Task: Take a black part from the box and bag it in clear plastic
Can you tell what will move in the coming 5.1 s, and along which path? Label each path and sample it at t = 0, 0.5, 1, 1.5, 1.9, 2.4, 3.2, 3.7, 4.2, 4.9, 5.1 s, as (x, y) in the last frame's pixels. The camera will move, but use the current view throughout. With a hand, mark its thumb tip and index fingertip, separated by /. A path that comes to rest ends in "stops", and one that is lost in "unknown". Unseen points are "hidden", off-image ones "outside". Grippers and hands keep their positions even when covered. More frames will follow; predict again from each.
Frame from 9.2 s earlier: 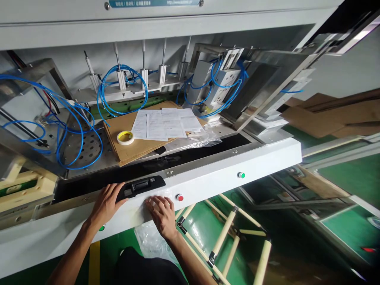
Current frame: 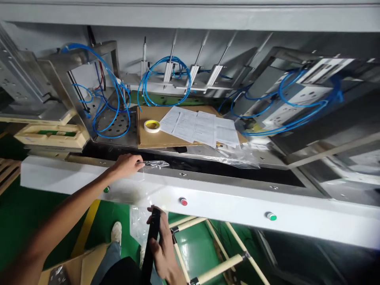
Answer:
long black plastic part: (151, 241) (132, 215) (144, 214) (87, 173) (48, 149) (53, 140) (58, 130) (58, 130) (58, 130) (58, 130) hidden
crumpled clear plastic wrap: (154, 164) (146, 161) stops
left hand: (142, 163)/(140, 162) (138, 176)/(141, 167) (136, 172)/(139, 165) (82, 189)/(87, 168) (42, 171)/(30, 157) unknown
right hand: (148, 230)/(146, 204) (140, 203)/(146, 189) (155, 205)/(150, 195) (86, 184)/(86, 160) (63, 156)/(62, 142) unknown

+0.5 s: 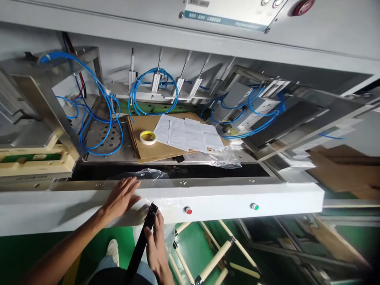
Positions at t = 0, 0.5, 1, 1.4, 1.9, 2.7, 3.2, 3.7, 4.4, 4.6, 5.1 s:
long black plastic part: (141, 241) (157, 240) (85, 209) (22, 186) (27, 171) (32, 153) (32, 153) (32, 153) (32, 153) hidden hidden
left hand: (140, 194)/(141, 183) (141, 193)/(142, 183) (77, 227)/(82, 199) (16, 219)/outside unknown
right hand: (148, 225)/(150, 206) (166, 227)/(156, 214) (87, 225)/(84, 196) (46, 190)/(42, 171) unknown

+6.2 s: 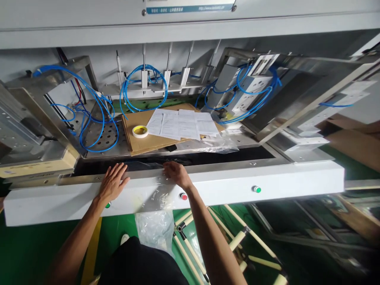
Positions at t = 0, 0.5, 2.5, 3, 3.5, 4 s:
left hand: (126, 176)/(126, 165) (129, 173)/(128, 165) outside outside outside outside

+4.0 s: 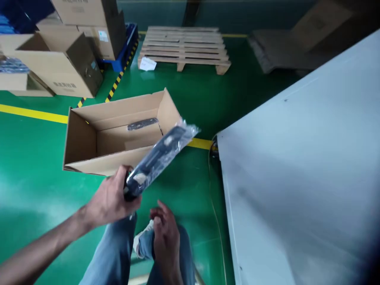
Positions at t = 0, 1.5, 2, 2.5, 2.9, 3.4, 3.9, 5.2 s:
long black plastic part: (156, 161) outside outside outside (123, 258) (129, 275) (127, 265) (94, 265)
clear plastic bag: (161, 156) (137, 282) outside outside (126, 261) (133, 270) (135, 271) (106, 263)
left hand: (139, 191)/(134, 173) outside outside outside outside outside outside outside
right hand: (157, 212)/(156, 199) outside outside outside outside outside outside outside

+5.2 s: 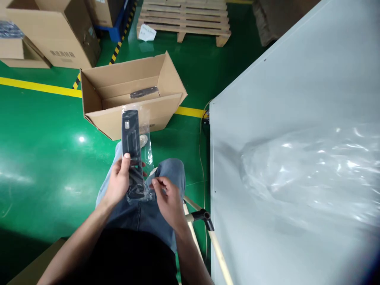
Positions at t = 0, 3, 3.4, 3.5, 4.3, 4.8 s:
long black plastic part: (132, 154) (135, 174) (149, 192) (156, 187) (148, 210) (151, 211)
clear plastic bag: (139, 154) (146, 176) (155, 192) (162, 180) (159, 199) (159, 204)
left hand: (130, 151)/(139, 161) (134, 168)/(138, 168) (146, 182)/(150, 175) (147, 181)/(151, 170) (148, 166)/(150, 174) (145, 167)/(145, 173)
right hand: (152, 178)/(150, 185) (169, 184)/(161, 176) (165, 168)/(154, 165) (166, 172)/(155, 166) (180, 178)/(170, 173) (185, 190)/(174, 182)

